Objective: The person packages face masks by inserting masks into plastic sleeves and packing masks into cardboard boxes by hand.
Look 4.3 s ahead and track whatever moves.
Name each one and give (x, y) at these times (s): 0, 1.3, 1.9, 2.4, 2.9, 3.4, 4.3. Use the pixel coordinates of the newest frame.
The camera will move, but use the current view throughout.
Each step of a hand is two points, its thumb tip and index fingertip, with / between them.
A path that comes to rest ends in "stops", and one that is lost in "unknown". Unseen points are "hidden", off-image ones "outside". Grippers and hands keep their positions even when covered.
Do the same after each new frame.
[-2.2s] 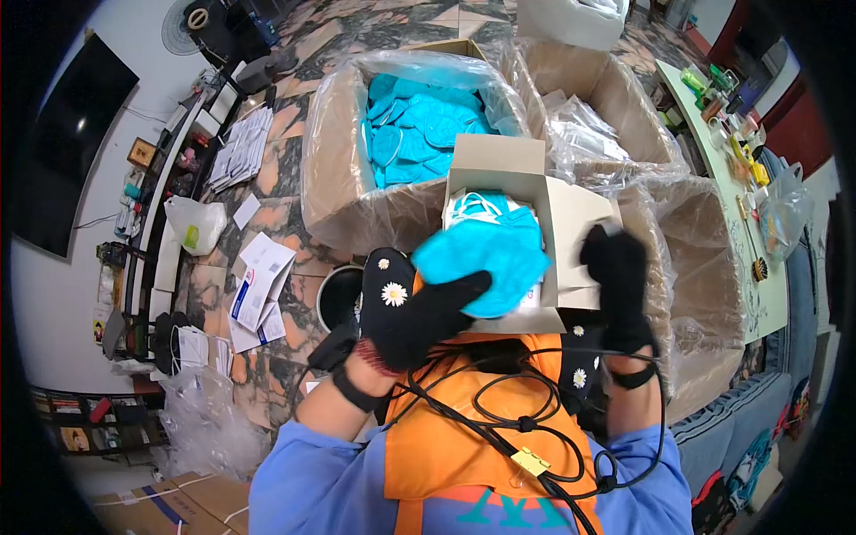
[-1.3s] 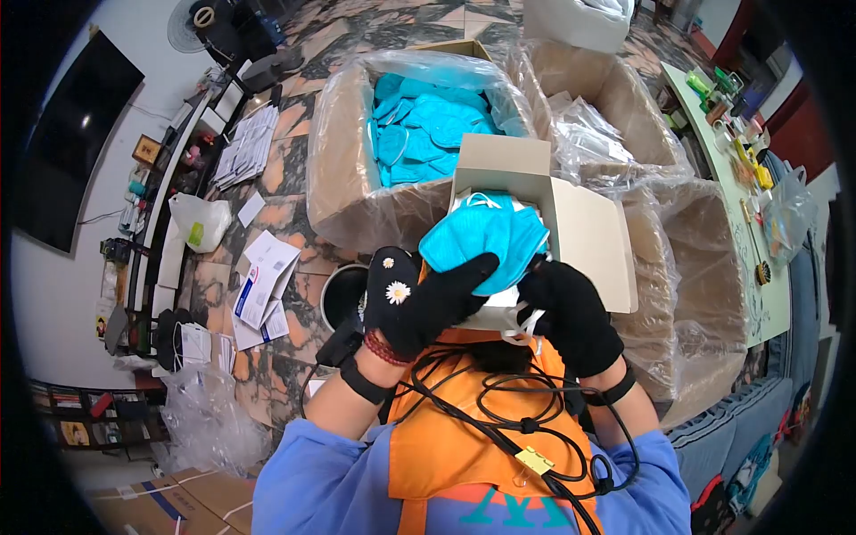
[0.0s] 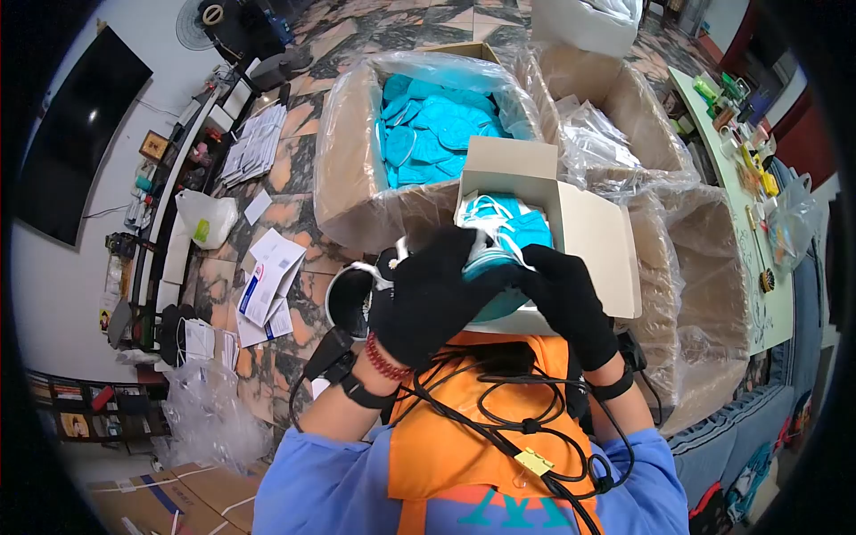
stack of teal face masks: (492, 284) (391, 185) hidden hidden hidden hidden hidden
bunch of white elastic straps: hidden (507, 295) (558, 253) (548, 198) (538, 224) (547, 250) (556, 250)
left hand: (500, 266)/(484, 248) (357, 163)/(356, 140) (373, 113)/(371, 111) (458, 145)/(478, 155) (527, 228)/(533, 213) (533, 253)/(553, 233) (520, 249)/(529, 260)
right hand: (519, 270)/(522, 257) (494, 312)/(498, 298) (568, 257)/(554, 255) (549, 202)/(540, 191) (529, 236)/(519, 237) (563, 219)/(551, 226) (575, 243)/(569, 225)

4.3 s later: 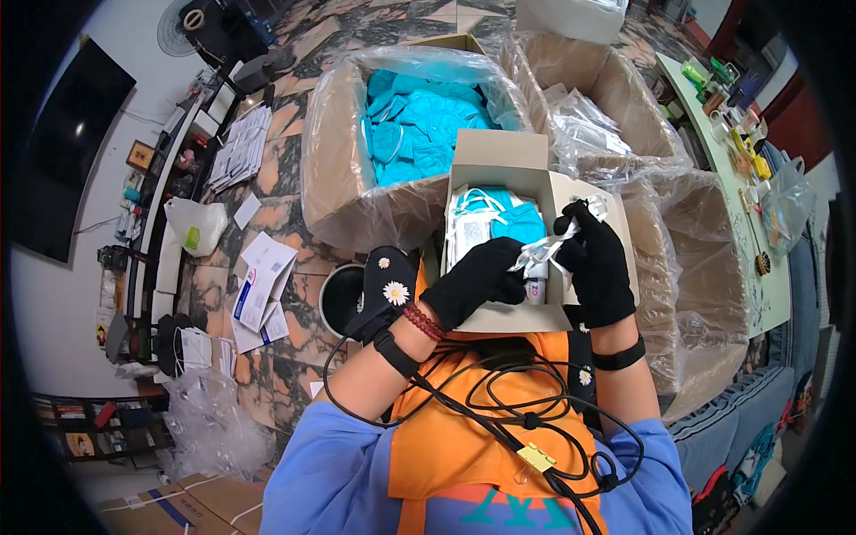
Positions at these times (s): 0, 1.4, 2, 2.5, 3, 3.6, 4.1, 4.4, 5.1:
bunch of white elastic straps: (551, 243) (547, 245) (561, 240) (561, 248) (529, 257) (525, 255) (528, 263) (529, 269) (534, 283)
left hand: (514, 243)/(524, 254) (542, 266)/(538, 241) (550, 273)/(555, 283) (544, 276)/(536, 276) (520, 266)/(517, 282) (534, 282)/(531, 292) (526, 315)/(528, 292) (521, 322)/(536, 296) (534, 298)/(538, 299)
right hand: (570, 235)/(564, 217) (562, 235)/(553, 226) (579, 216)/(565, 222) (576, 227)/(573, 218) (528, 350)/(516, 318) outside/(471, 508) (488, 352)/(465, 286) (512, 316)/(504, 247) (535, 293)/(528, 279)

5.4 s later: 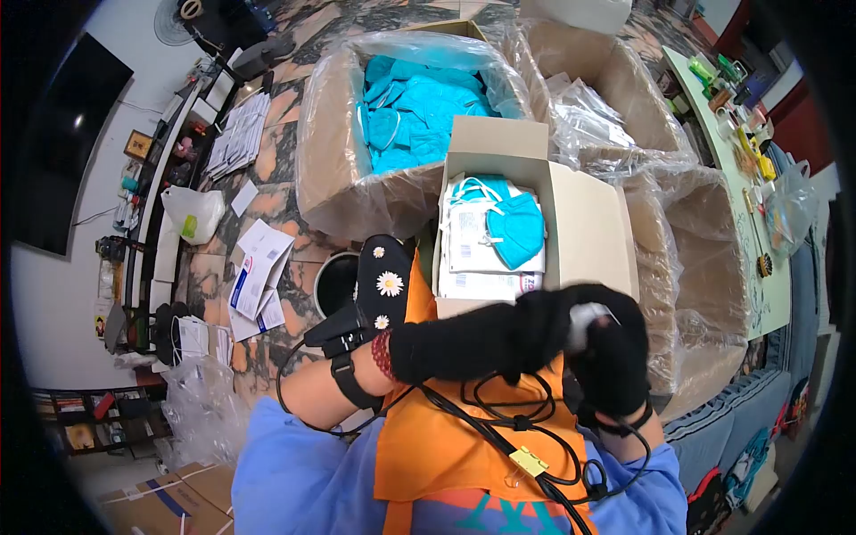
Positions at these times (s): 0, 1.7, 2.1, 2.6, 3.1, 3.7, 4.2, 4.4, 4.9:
stack of teal face masks: (510, 222) (510, 222) (510, 222) (510, 222) (509, 215) (506, 218) (525, 188) (528, 198) (530, 200)
bunch of white elastic straps: (586, 318) (723, 291) hidden hidden hidden hidden hidden hidden hidden
left hand: (529, 359)/(535, 358) (402, 382)/(406, 370) (333, 298)/(340, 288) (427, 198)/(433, 185) (496, 191)/(485, 179) (514, 194)/(501, 185) (508, 164)/(511, 155) (487, 167)/(506, 162) (491, 191)/(500, 190)
right hand: (592, 323)/(551, 322) (713, 298)/(703, 277) (735, 283)/(748, 273) (640, 249)/(646, 240) (518, 260)/(519, 243) (515, 244)/(523, 237) (536, 221)/(556, 194) (549, 213)/(552, 201) (576, 228)/(593, 223)

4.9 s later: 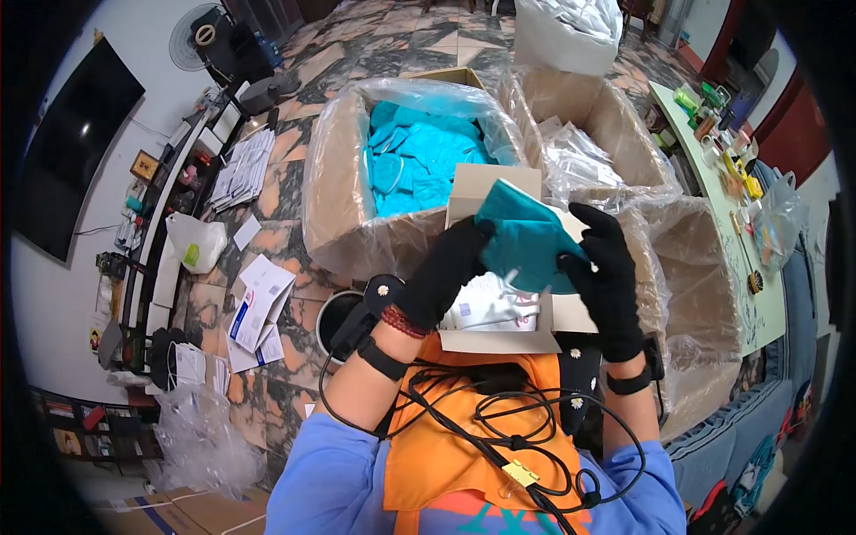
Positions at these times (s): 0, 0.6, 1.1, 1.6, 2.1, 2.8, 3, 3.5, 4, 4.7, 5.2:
stack of teal face masks: (526, 239) (537, 255) (537, 221) (563, 215) (567, 223) (561, 237) (567, 236) (556, 241) (536, 265) (523, 262) (516, 264)
bunch of white elastic straps: (511, 297) (507, 301) (524, 277) (525, 267) (540, 280) (541, 299) (536, 295) (531, 311) (489, 300) (516, 327) (536, 348)
left hand: (491, 232)/(499, 231) (505, 253)/(514, 233) (521, 258)/(521, 258) (505, 292)/(504, 235) (519, 276)/(513, 222) (546, 287)/(541, 279) (535, 273)/(534, 281) (521, 298)/(526, 291) (470, 250)/(470, 249) (517, 259)/(519, 260) (514, 268)/(503, 285)
right hand: (566, 261)/(581, 256) (561, 262)/(568, 249) (564, 256)/(563, 223) (578, 227)/(564, 211) (587, 230)/(578, 215) (595, 238)/(576, 227) (599, 241)/(582, 228) (567, 254)/(552, 249) (499, 312)/(503, 306) (525, 275)/(504, 292) (561, 278)/(559, 289)

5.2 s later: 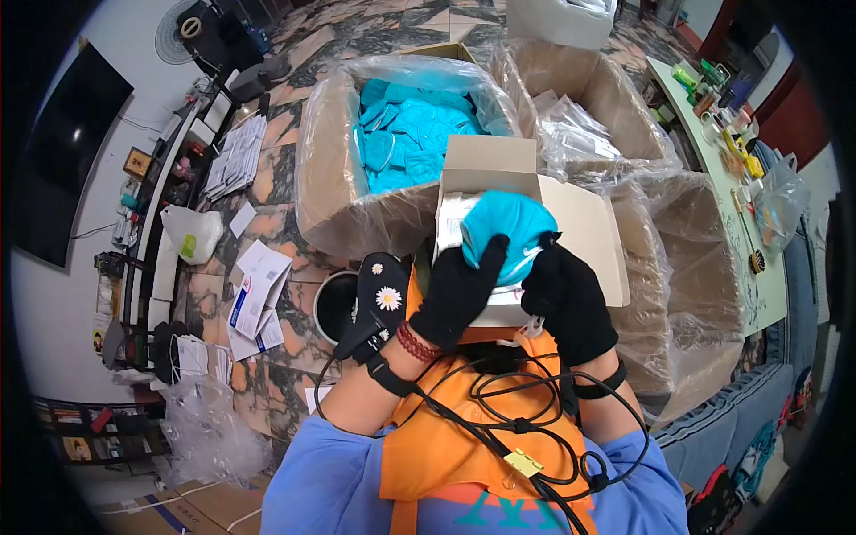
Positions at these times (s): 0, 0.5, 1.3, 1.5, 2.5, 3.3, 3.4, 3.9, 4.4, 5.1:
stack of teal face masks: (508, 237) (477, 331) hidden hidden hidden hidden hidden hidden hidden hidden
bunch of white elastic straps: (532, 325) (677, 218) (554, 190) (508, 185) (537, 227) (533, 232) (533, 233) (530, 275) (533, 293) (697, 270)
left hand: (506, 241)/(496, 259) (462, 339)/(458, 315) (465, 161)/(470, 169) (489, 172)/(505, 159) (520, 248)/(528, 249) (511, 253)/(526, 262) (516, 262)/(527, 267) (503, 276)/(507, 267) (481, 308)/(486, 301) (340, 300)/(345, 293)
right hand: (557, 250)/(555, 262) (676, 207)/(675, 207) (526, 214)/(531, 185) (475, 212)/(491, 172) (562, 189)/(547, 192) (553, 194)/(539, 198) (553, 195)/(540, 199) (522, 289)/(525, 277) (534, 314)/(543, 274) (685, 272)/(670, 254)

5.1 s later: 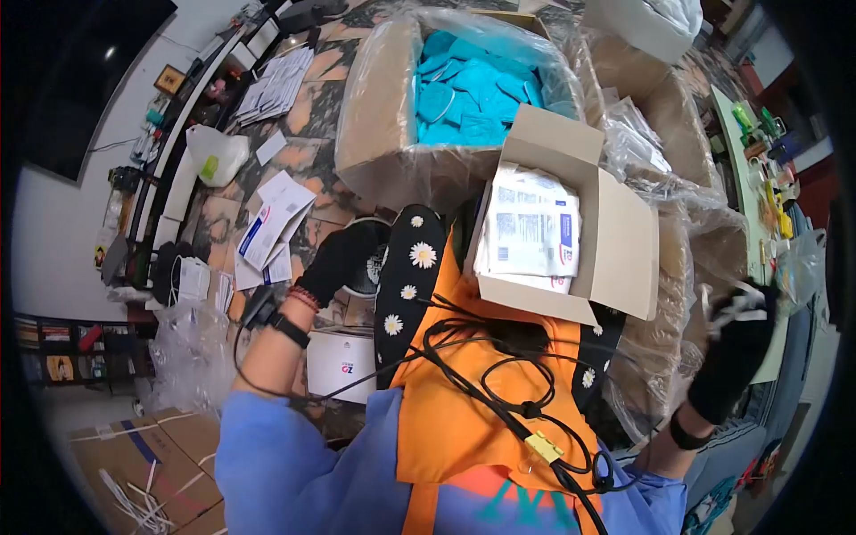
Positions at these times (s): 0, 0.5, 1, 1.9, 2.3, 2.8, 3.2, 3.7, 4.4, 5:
bunch of white elastic straps: (736, 308) (620, 240) (610, 256) (618, 257) (579, 274) (718, 402) (725, 348) hidden hidden hidden
white printed mask packet: (532, 227) (532, 227) (532, 227) (532, 227) (532, 227) (532, 227) (532, 227) (547, 227) (549, 226) (558, 223)
left hand: (372, 247)/(378, 240) (375, 244)/(382, 234) (575, 289)/(586, 278) (582, 282)/(595, 289) (562, 295)/(559, 286) (391, 250)/(403, 239) (377, 246)/(382, 236) (528, 245)/(534, 219) (506, 270)/(533, 222) (515, 280)/(537, 226)
right hand: (726, 306)/(716, 285) (635, 223)/(639, 187) (646, 206)/(645, 219) (621, 233)/(651, 190) (556, 289)/(579, 289) (725, 376)/(719, 359) (717, 351)/(726, 346) (699, 355)/(705, 360) (633, 274)/(644, 245) (473, 413)/(471, 373)

